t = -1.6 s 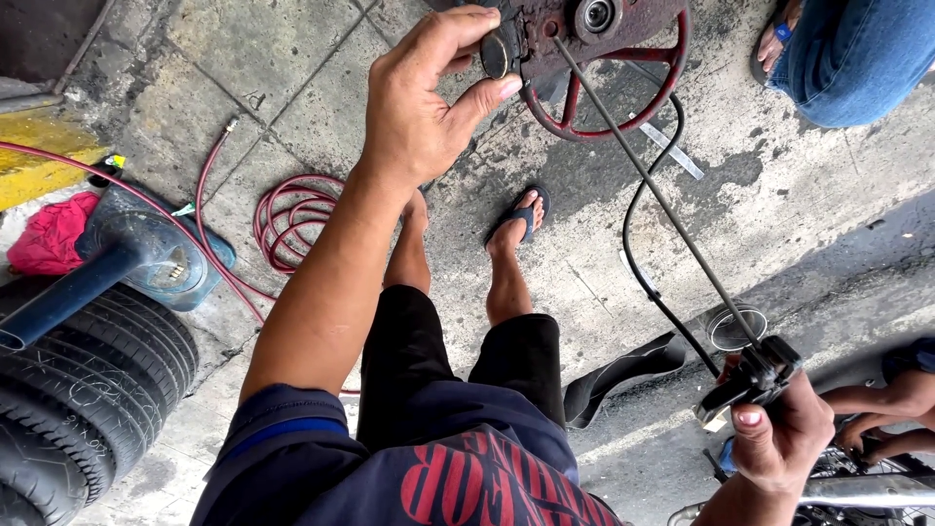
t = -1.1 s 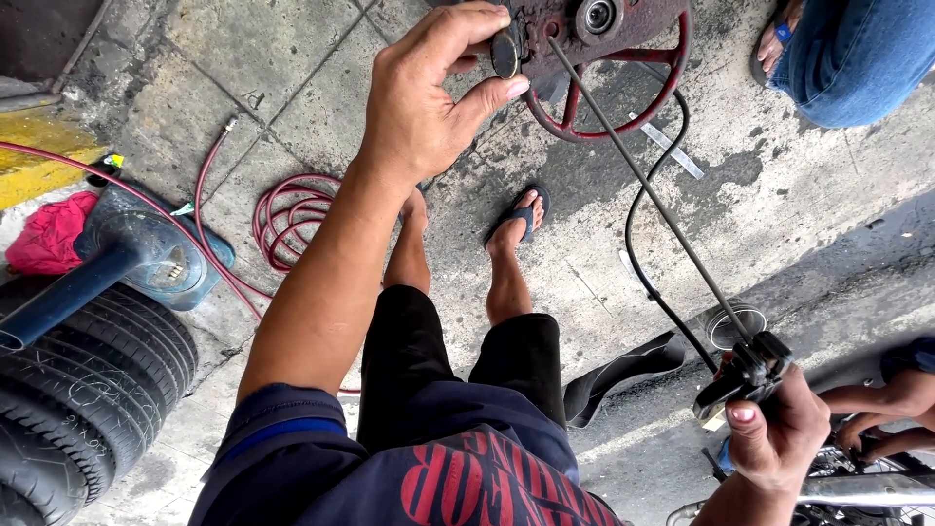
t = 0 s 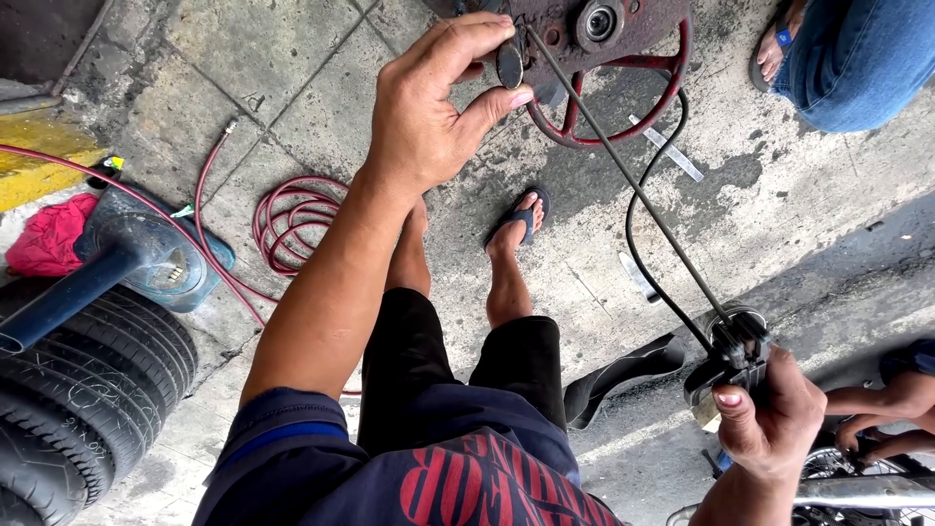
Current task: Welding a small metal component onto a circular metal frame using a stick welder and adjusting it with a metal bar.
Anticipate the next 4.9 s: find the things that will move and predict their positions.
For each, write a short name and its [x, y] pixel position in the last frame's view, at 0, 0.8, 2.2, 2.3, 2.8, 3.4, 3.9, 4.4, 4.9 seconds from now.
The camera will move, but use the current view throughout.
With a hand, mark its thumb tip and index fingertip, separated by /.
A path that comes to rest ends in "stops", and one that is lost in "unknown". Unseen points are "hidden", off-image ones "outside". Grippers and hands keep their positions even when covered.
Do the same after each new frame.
black electrode holder with welding rod: [733, 358] [728, 362] [758, 351] [782, 369] [764, 361] [773, 382] [760, 362] [796, 377] [748, 351]
right hand: [726, 391]/[746, 392] [721, 393]/[743, 365] [753, 398]/[748, 391] [780, 415]/[764, 377] [760, 403]/[755, 398] [767, 421]/[757, 388] [755, 408]/[750, 401] [787, 423]/[764, 368] [744, 395]/[736, 388]

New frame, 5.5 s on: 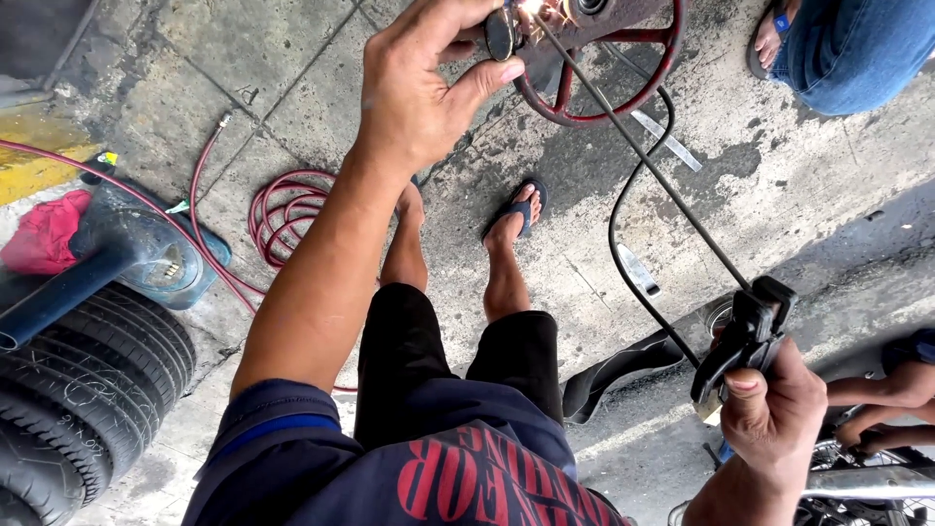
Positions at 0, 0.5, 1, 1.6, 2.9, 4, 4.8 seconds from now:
black electrode holder with welding rod: [748, 335] [737, 336] [772, 363] [715, 339] [707, 365] [690, 360] [692, 362]
right hand: [747, 375]/[729, 338] [733, 375]/[718, 346] [759, 400]/[736, 350] [707, 378]/[732, 379] [698, 397]/[724, 345] [683, 390]/[707, 366] [682, 392]/[706, 364]

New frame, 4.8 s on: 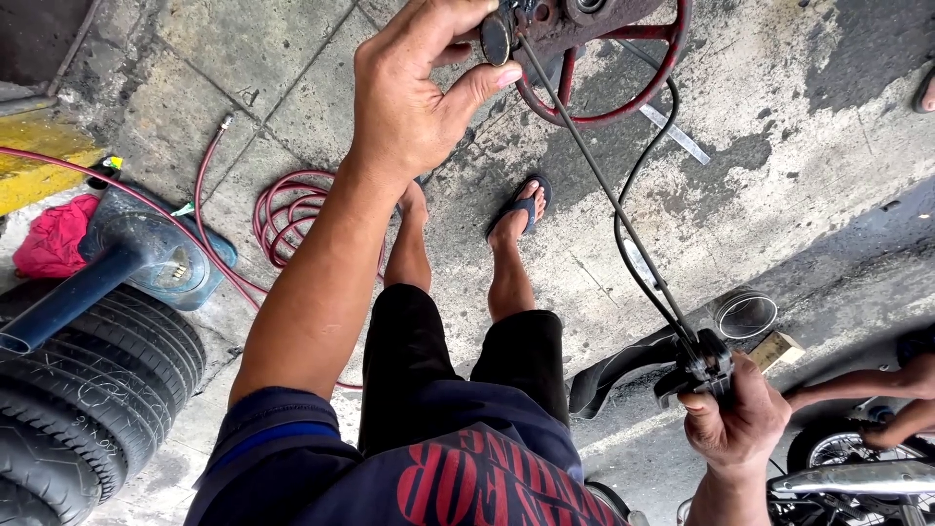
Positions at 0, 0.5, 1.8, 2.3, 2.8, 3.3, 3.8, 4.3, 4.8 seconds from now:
black electrode holder with welding rod: [700, 367] [698, 361] [767, 414] [758, 406] [718, 375] [654, 375] [638, 371] [634, 368] [635, 360]
right hand: [689, 398]/[714, 368] [689, 395]/[709, 355] [754, 441]/[729, 377] [712, 396]/[715, 366] [720, 395]/[693, 350] [654, 398]/[652, 355] [640, 397]/[645, 353] [640, 395]/[647, 350] [638, 391]/[648, 346]

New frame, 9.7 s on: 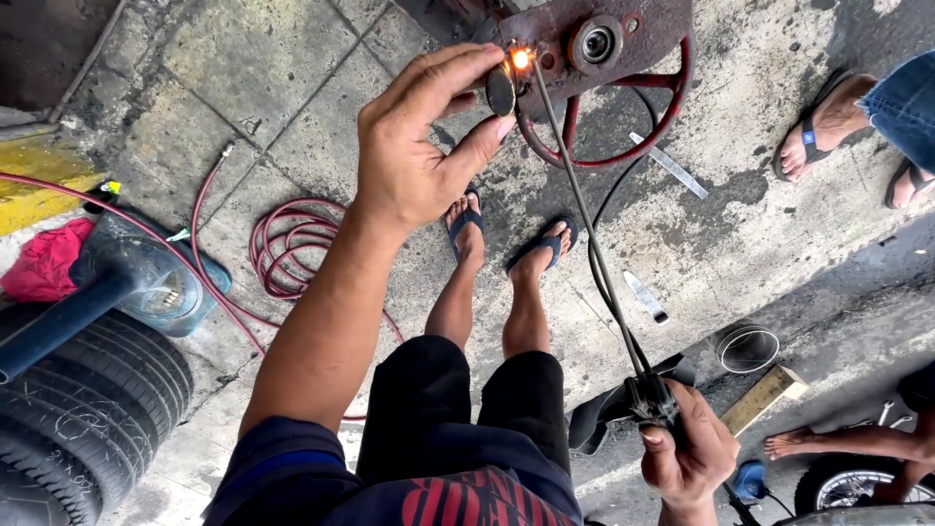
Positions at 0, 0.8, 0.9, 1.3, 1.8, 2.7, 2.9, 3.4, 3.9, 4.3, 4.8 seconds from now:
black electrode holder with welding rod: [649, 400] [640, 395] [655, 404] [645, 397] [641, 394] [643, 394] [641, 390] [686, 425] [685, 404] [667, 406] [640, 384]
right hand: [652, 431]/[664, 385] [645, 425]/[659, 379] [655, 434]/[663, 389] [649, 429]/[663, 384] [645, 424]/[653, 378] [648, 424]/[662, 380] [646, 420]/[654, 375] [679, 445]/[672, 407] [684, 436]/[688, 397] [669, 438]/[682, 383] [644, 415]/[658, 371]

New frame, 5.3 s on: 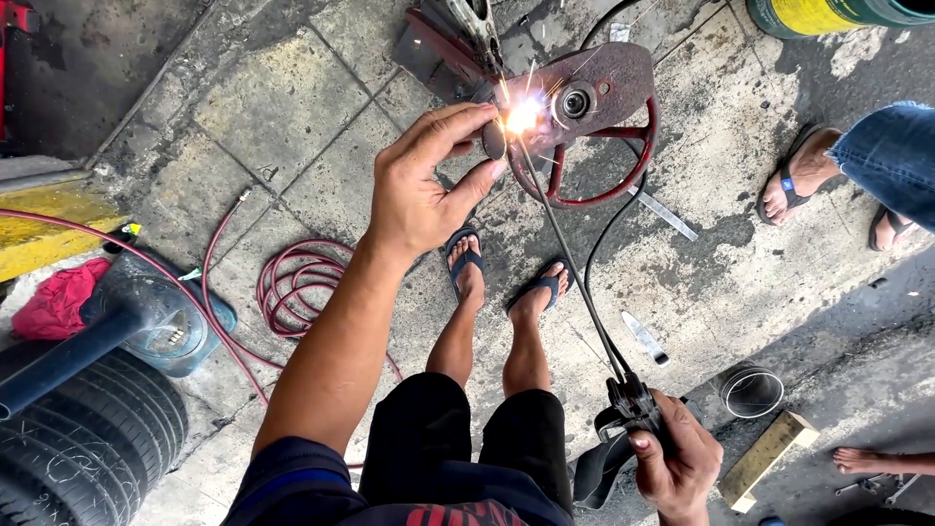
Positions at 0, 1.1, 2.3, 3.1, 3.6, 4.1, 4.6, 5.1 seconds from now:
black electrode holder with welding rod: [631, 406] [634, 404] [633, 403] [632, 406] [631, 404] [723, 452] [743, 464] [749, 421]
left hand: [500, 161]/[490, 112] [501, 159]/[491, 113] [501, 160]/[492, 113] [500, 164]/[488, 113] [496, 156]/[492, 113] [501, 160]/[490, 110] [419, 191]/[392, 141] [441, 427]/[413, 405]
right hand: [638, 440]/[654, 395] [638, 438]/[650, 394] [637, 437]/[652, 393] [636, 439]/[649, 397] [634, 437]/[650, 392] [719, 466]/[709, 417] [736, 476]/[711, 437] [761, 448]/[717, 400]

